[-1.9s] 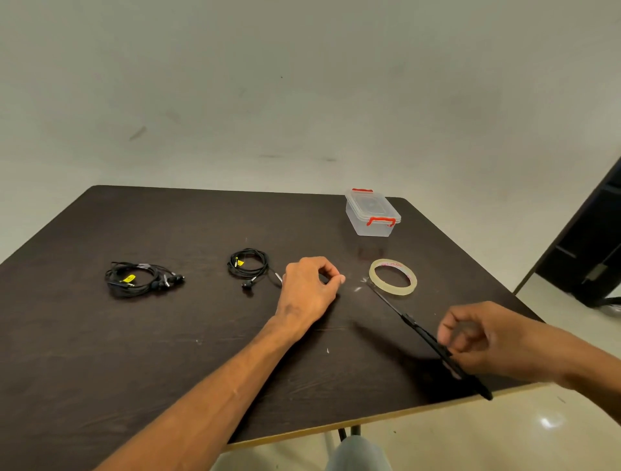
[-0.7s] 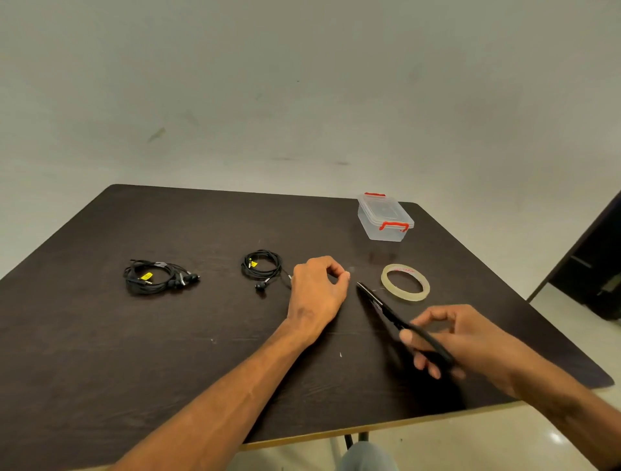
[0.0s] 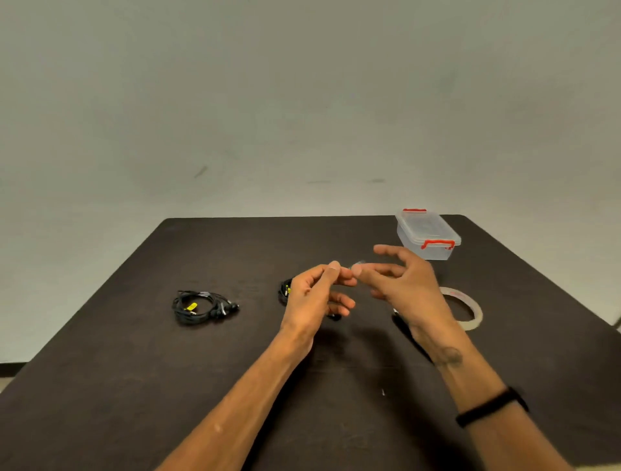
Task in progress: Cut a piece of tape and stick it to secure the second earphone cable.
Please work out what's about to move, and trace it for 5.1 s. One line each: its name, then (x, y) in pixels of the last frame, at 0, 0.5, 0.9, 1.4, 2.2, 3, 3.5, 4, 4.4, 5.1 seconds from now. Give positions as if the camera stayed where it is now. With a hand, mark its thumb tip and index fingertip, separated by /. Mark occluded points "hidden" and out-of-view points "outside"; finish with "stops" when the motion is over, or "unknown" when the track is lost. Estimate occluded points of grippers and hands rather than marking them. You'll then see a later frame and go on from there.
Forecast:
small piece of clear tape: (353, 267) (312, 259) (322, 260) (314, 250) (313, 253) (310, 254) (313, 250) (310, 247) (311, 250) (313, 257)
coiled black earphones: (288, 292) (288, 292) (300, 294) (300, 269) (296, 275) (299, 276) (301, 273) stops
left hand: (335, 264)/(351, 277) (283, 264)/(281, 253) (300, 281)/(301, 277) (295, 255)/(295, 249) (296, 255)/(297, 255) (299, 256)/(302, 255) (300, 254)/(302, 252) (299, 251)/(301, 250) (300, 253)/(304, 250) (305, 251)/(308, 249)
right hand: (351, 269)/(371, 250) (315, 254)/(333, 239) (317, 268)/(338, 240) (307, 262)/(330, 234) (312, 255)/(321, 235) (307, 256)/(324, 238) (309, 254)/(318, 248) (310, 256)/(312, 252) (304, 259)/(306, 258) (305, 262)/(312, 260)

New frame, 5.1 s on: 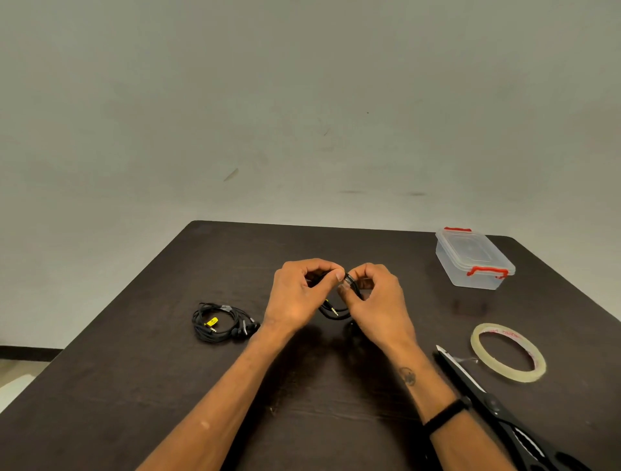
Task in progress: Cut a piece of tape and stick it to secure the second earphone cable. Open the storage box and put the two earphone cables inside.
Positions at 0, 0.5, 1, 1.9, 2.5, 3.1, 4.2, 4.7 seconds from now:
black scissors: (512, 426) (512, 426) (512, 426) (512, 426) (512, 426) outside outside outside
roll of clear tape: (508, 353) (508, 353) (508, 353) (508, 353) (508, 353) (508, 353) (508, 349) (533, 362)
coiled black earphones: (337, 298) (332, 294) (322, 292) (292, 319) stops
left hand: (339, 272)/(342, 269) (334, 268)/(338, 267) (319, 262)/(320, 261) (256, 264)/(257, 306) (389, 373)/(391, 347) (504, 376)/(482, 314) (473, 352)/(478, 334) (543, 393)/(508, 314)
right hand: (338, 283)/(346, 283) (344, 271)/(339, 276) (334, 287)/(344, 281) (309, 301)/(309, 309) (459, 402)/(480, 368) (527, 435)/(526, 401) outside/(545, 431) outside

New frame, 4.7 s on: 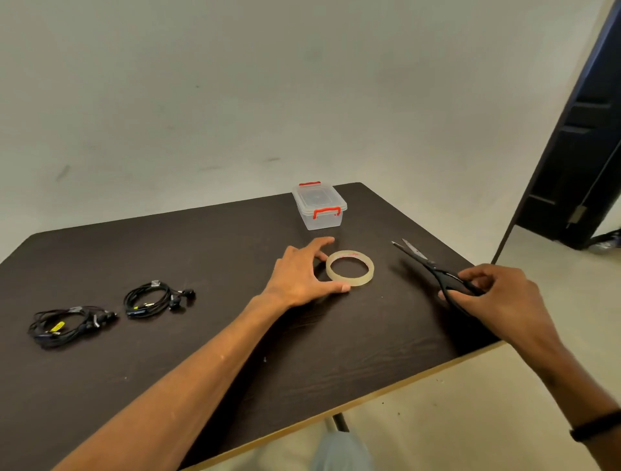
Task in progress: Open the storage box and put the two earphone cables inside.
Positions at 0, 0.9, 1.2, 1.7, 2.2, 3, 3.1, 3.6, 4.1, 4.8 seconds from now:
black scissors: (444, 278) (466, 276) (441, 264) (441, 264) (441, 264) (457, 275) (456, 275) (457, 281) stops
roll of clear tape: (349, 268) (409, 273) stops
clear plastic box with red latches: (319, 212) (319, 212) (319, 212) (319, 212) (319, 212) (319, 212) (319, 212) (319, 212) (315, 207) (221, 364)
clear plastic lid: (319, 198) (319, 198) (319, 198) (319, 198) (319, 198) (319, 198) (319, 198) (319, 198) (315, 195) (213, 346)
left hand: (352, 286)/(333, 239) (342, 269)/(356, 237) (372, 283)/(375, 278) (390, 287)/(388, 272) (374, 284)/(373, 269) (434, 289)/(396, 220) (435, 288)/(396, 219) (358, 225)/(346, 223) (254, 224)/(248, 218) (136, 346)/(148, 337)
right hand: (438, 294)/(456, 279) (443, 291)/(454, 270) (403, 294)/(408, 273) (412, 288)/(403, 273) (400, 285)/(395, 270) (447, 291)/(466, 275) (449, 291)/(466, 269) (377, 227)/(393, 222) (316, 209)/(323, 215) (270, 314)/(251, 307)

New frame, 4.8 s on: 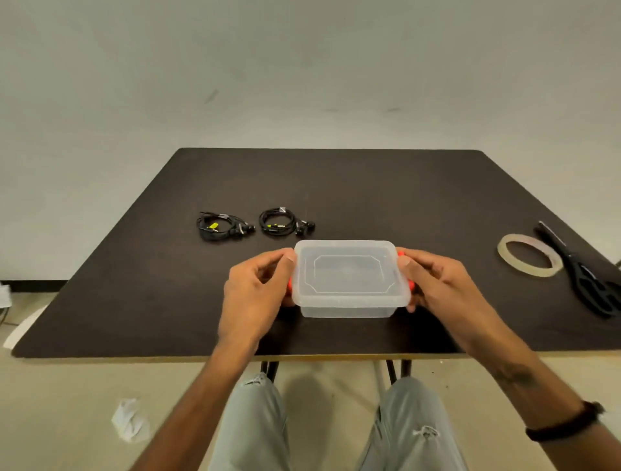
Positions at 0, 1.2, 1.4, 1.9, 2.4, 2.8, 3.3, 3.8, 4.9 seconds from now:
coiled black earphones: (281, 222) (281, 222) (281, 222) (281, 222) (274, 222) (271, 223) (300, 184) (366, 194) (358, 273)
coiled black earphones: (223, 226) (223, 226) (223, 226) (223, 226) (229, 226) (223, 222) (240, 185) (328, 194) (325, 272)
clear plastic lid: (349, 272) (376, 173) (380, 200) (364, 216) stops
left hand: (290, 255)/(299, 250) (318, 150)/(332, 180) (350, 156)/(348, 178) (222, 240)/(220, 218) (217, 230)/(216, 228) (218, 233)/(209, 232) (235, 186)/(225, 185) (333, 206)/(312, 208) (327, 259)/(331, 257)
right hand: (403, 258)/(384, 248) (439, 153)/(430, 164) (422, 173)/(419, 187) (321, 213)/(321, 203) (284, 228)/(277, 225) (281, 228)/(274, 222) (308, 191)/(301, 185) (373, 199)/(381, 186) (351, 275)/(347, 254)

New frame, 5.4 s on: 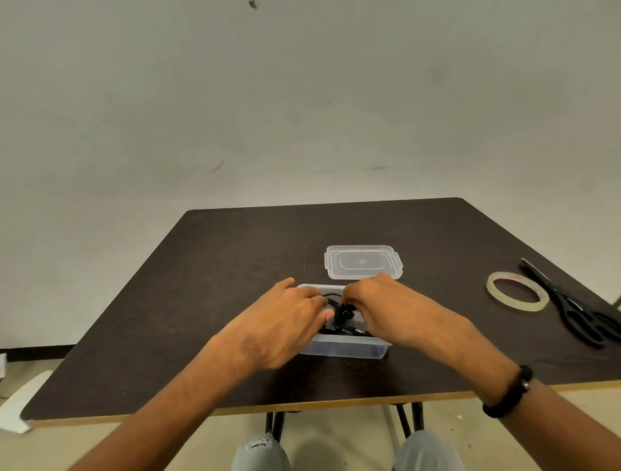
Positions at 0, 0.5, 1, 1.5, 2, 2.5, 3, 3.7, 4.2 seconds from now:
clear plastic lid: (363, 262) (363, 262) (363, 260) (351, 215) (339, 280) (344, 311) (344, 309) (345, 309) (344, 300)
left hand: (334, 309)/(330, 312) (320, 250)/(318, 273) (331, 246)/(324, 262) (301, 227)/(302, 222) (272, 281)/(290, 283) (292, 307)/(291, 305) (302, 301)/(300, 307) (306, 307)/(297, 303) (298, 290)/(299, 294)
right hand: (360, 306)/(344, 304) (375, 268)/(358, 269) (397, 267)/(406, 279) (396, 223)/(401, 222) (395, 296)/(392, 277) (396, 305)/(395, 298) (377, 309)/(391, 318) (381, 311)/(394, 302) (384, 295)/(381, 296)

